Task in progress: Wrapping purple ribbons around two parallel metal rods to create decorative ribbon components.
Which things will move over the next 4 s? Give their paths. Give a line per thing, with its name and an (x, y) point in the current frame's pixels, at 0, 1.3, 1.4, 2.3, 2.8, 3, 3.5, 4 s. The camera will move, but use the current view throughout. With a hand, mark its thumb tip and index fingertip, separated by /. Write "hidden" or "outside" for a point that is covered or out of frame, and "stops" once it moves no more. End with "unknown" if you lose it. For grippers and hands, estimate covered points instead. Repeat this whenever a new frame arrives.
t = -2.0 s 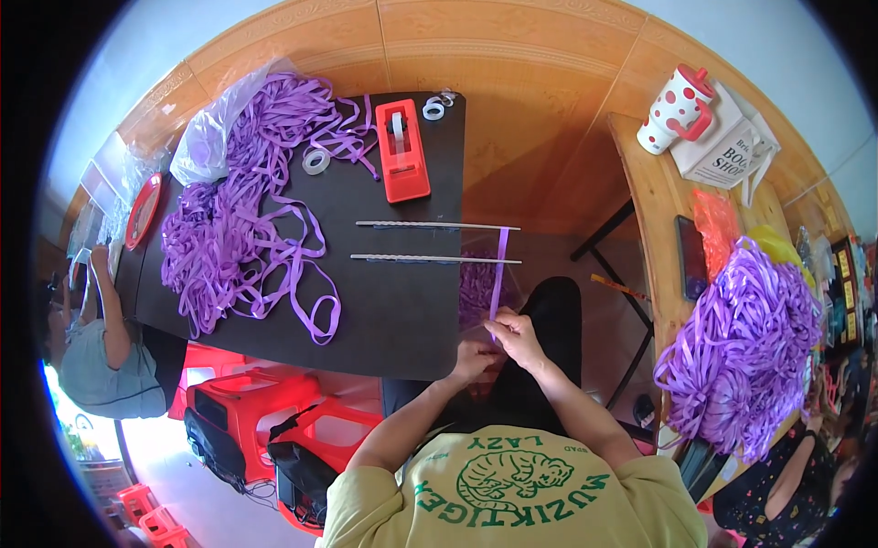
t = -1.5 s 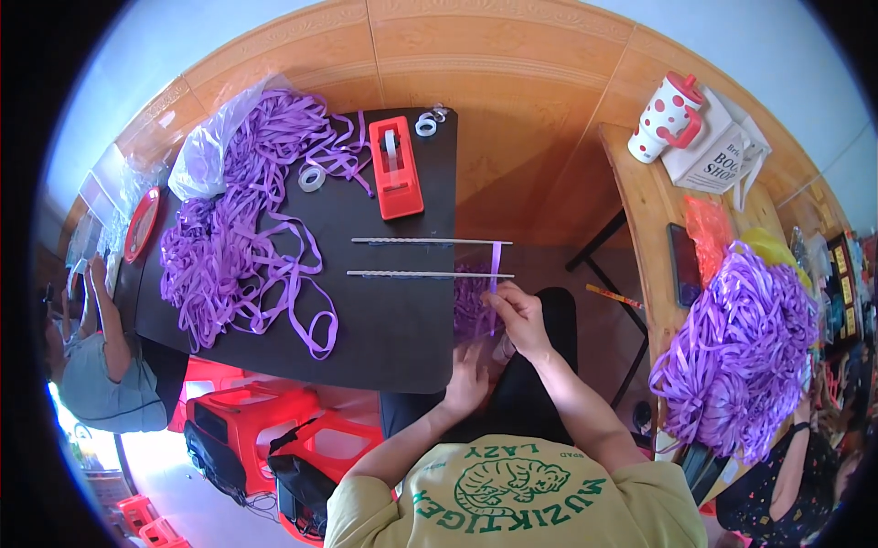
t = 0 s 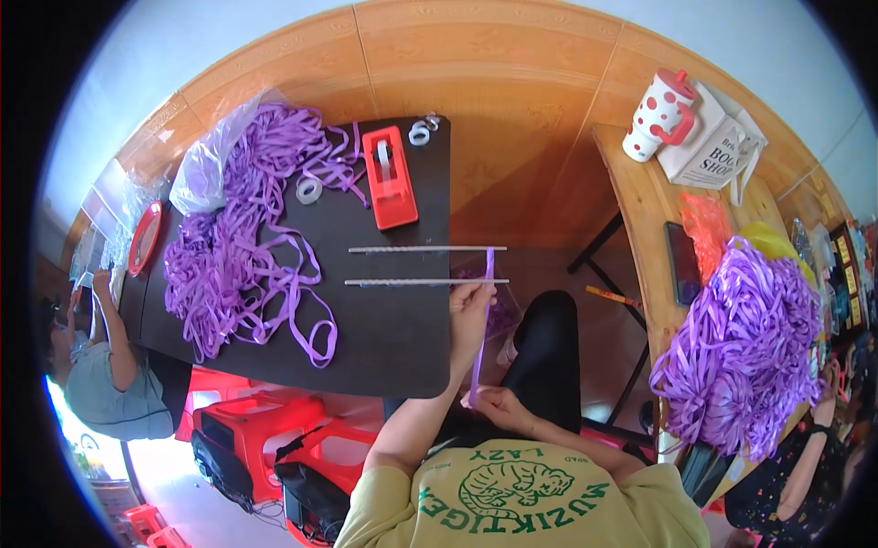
left hand: (488, 284)/(491, 280) (489, 289)/(496, 280) (489, 286)/(496, 279) (490, 411)/(484, 408) (494, 335)/(492, 336) (498, 305)/(497, 303) (490, 296)/(489, 284) (491, 290)/(498, 290)
right hand: (473, 400)/(471, 402) (491, 429)/(476, 421) (491, 430)/(476, 420) (494, 425)/(484, 420) (494, 428)/(483, 423) (494, 426)/(481, 419) stops

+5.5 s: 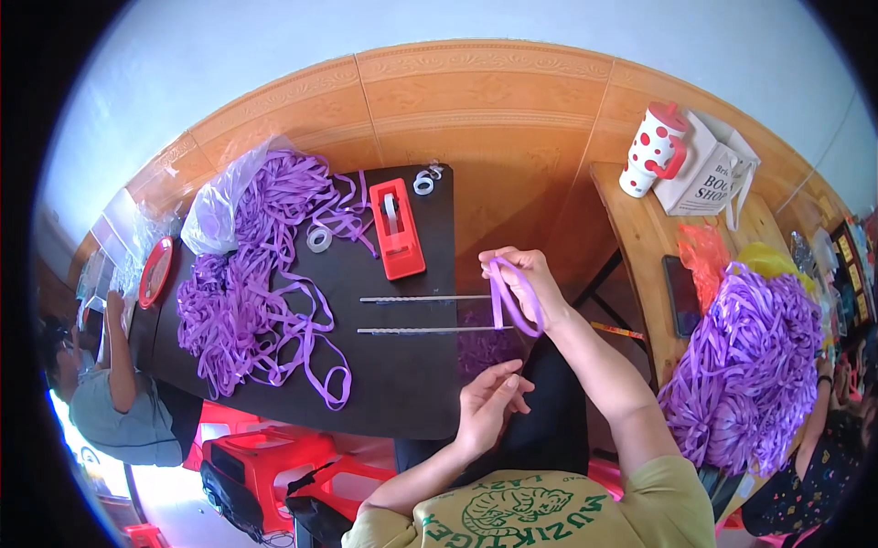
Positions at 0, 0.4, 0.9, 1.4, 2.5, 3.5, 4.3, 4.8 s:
purple ribbon strip: (505, 290) (497, 294) (495, 319) (489, 317) (496, 345) (502, 345) (493, 296) (495, 312)
left hand: (511, 380)/(521, 363) (489, 332)/(487, 318) (494, 307)/(500, 299) (490, 305)/(493, 301) (497, 368)/(501, 366) (492, 399)/(502, 399) (485, 319)/(482, 304) (490, 311)/(480, 290)
right hand: (492, 266)/(485, 265) (489, 266)/(483, 267) (499, 312)/(497, 312) (510, 349)/(513, 336) (524, 381)/(523, 370) (501, 363)/(496, 349) (484, 269)/(480, 274) (486, 284)/(482, 291)

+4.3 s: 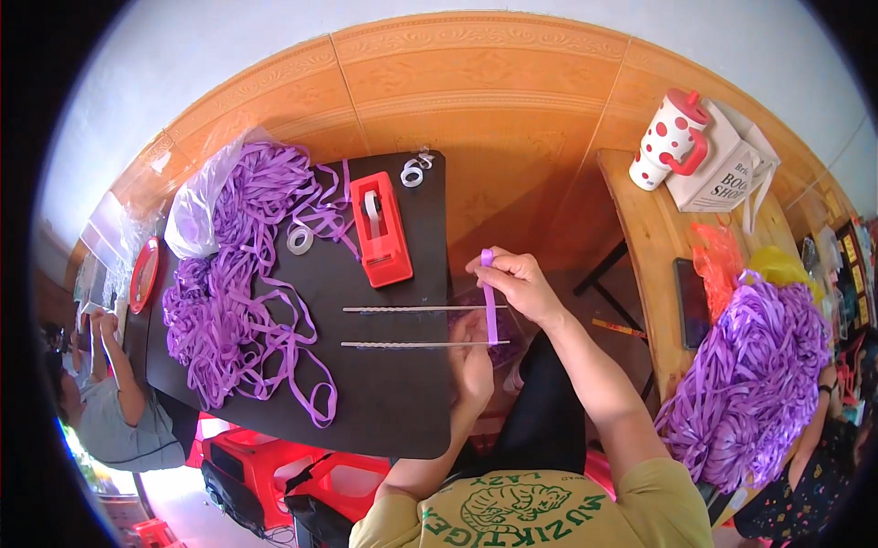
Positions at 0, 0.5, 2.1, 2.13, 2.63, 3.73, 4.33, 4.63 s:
purple ribbon strip: (490, 301) (492, 317) (492, 329) (491, 329) (495, 326) (500, 341) hidden hidden
piece of clear tape: hidden hidden hidden hidden hidden (386, 222) (393, 248) (396, 250)
left hand: (481, 325)/(478, 309) (487, 317)/(476, 294) (469, 348)/(491, 347) (470, 346)/(492, 347) (469, 335)/(500, 336) (483, 337)/(504, 337) (491, 347)/(508, 338) (490, 347)/(504, 340)
right hand: (480, 273)/(475, 278) (483, 287)/(479, 294) (491, 354)/(489, 363) (492, 354)/(489, 362) (545, 328)/(541, 327) (385, 234)/(393, 241) (396, 265)/(404, 271) (399, 269)/(409, 271)

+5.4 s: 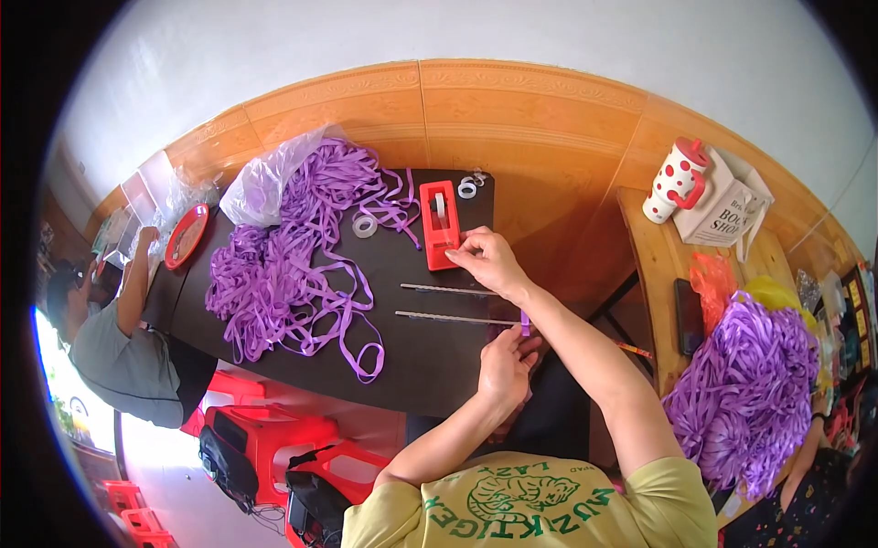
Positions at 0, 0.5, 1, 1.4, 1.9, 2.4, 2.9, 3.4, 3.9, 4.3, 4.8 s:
piece of clear tape: (446, 242) (448, 240) (448, 241) (448, 242) (463, 259) (521, 297) hidden hidden hidden (521, 301) (536, 310)
left hand: (514, 328)/(525, 325) (517, 329)/(529, 324) (520, 332)/(533, 326) (520, 331)/(533, 326) (519, 330)/(529, 326) (497, 314)/(513, 325) (501, 309)/(511, 330) (511, 306)/(518, 315) stops
right hand: (451, 256)/(464, 260) (452, 249)/(461, 259) (449, 253)/(455, 264) (453, 250)/(462, 261) (467, 256)/(479, 261) (529, 297)/(525, 306) (523, 303)/(530, 314) (523, 304)/(529, 311) (524, 304)/(524, 308) (520, 297)/(530, 309) (547, 284)/(541, 302)

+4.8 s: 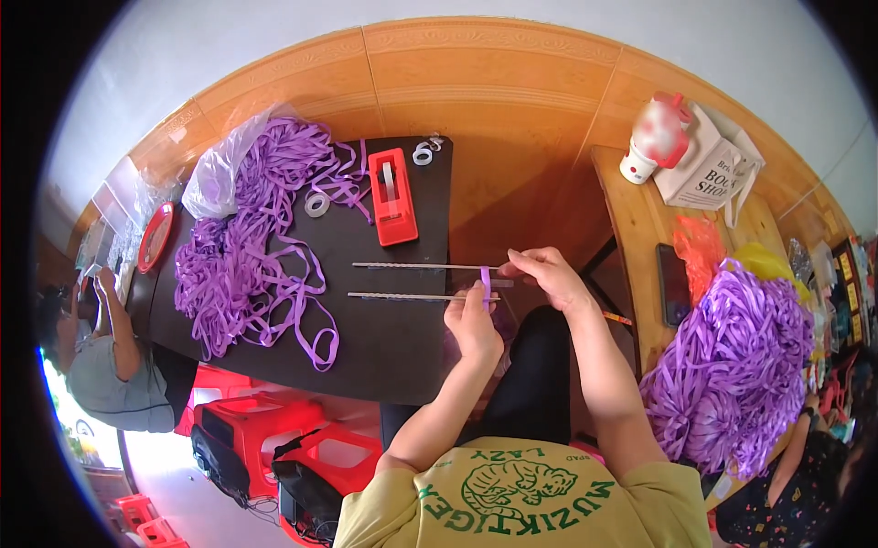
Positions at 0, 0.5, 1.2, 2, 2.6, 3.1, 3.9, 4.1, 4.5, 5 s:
right hand: (510, 254)/(506, 272) (507, 283)/(501, 281) (507, 267)/(493, 280) (511, 280)/(497, 276) (514, 274)/(503, 277) (507, 284)/(504, 286) (478, 290)/(478, 287) (477, 288)/(477, 287) (482, 283)/(474, 281) (507, 278)/(488, 281)

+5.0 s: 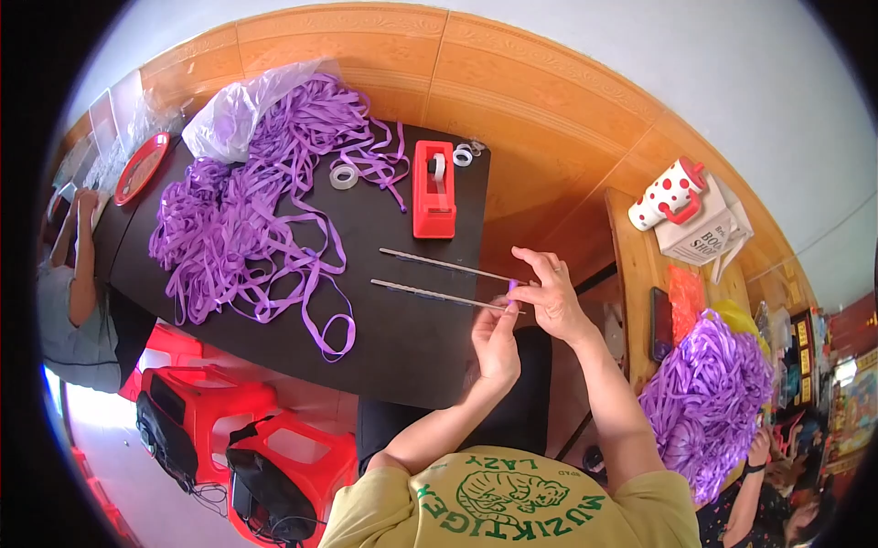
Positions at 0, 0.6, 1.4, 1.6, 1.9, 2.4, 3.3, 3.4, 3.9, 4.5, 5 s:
purple ribbon strip: (513, 295) (512, 300) (512, 299) (512, 298) (513, 298) (508, 294) (494, 296) (502, 295) (506, 303) (532, 296) hidden
left hand: (512, 306)/(511, 308) (514, 306)/(515, 311) (513, 304)/(515, 309) (512, 305)/(515, 309) (512, 305)/(513, 311) (506, 307)/(506, 313) (495, 308)/(496, 314) (503, 310)/(505, 312) (512, 401)/(513, 398) (485, 444)/(497, 439) (333, 316)/(326, 305)
right hand: (531, 294)/(514, 294) (509, 294)/(496, 291) (505, 299)/(500, 301) (504, 300)/(505, 301) (512, 297)/(513, 299) (520, 301)/(517, 298) (472, 301)/(460, 296) (492, 292)/(480, 288) (506, 295)/(512, 273) (531, 291)/(541, 278) (528, 322)/(530, 316)

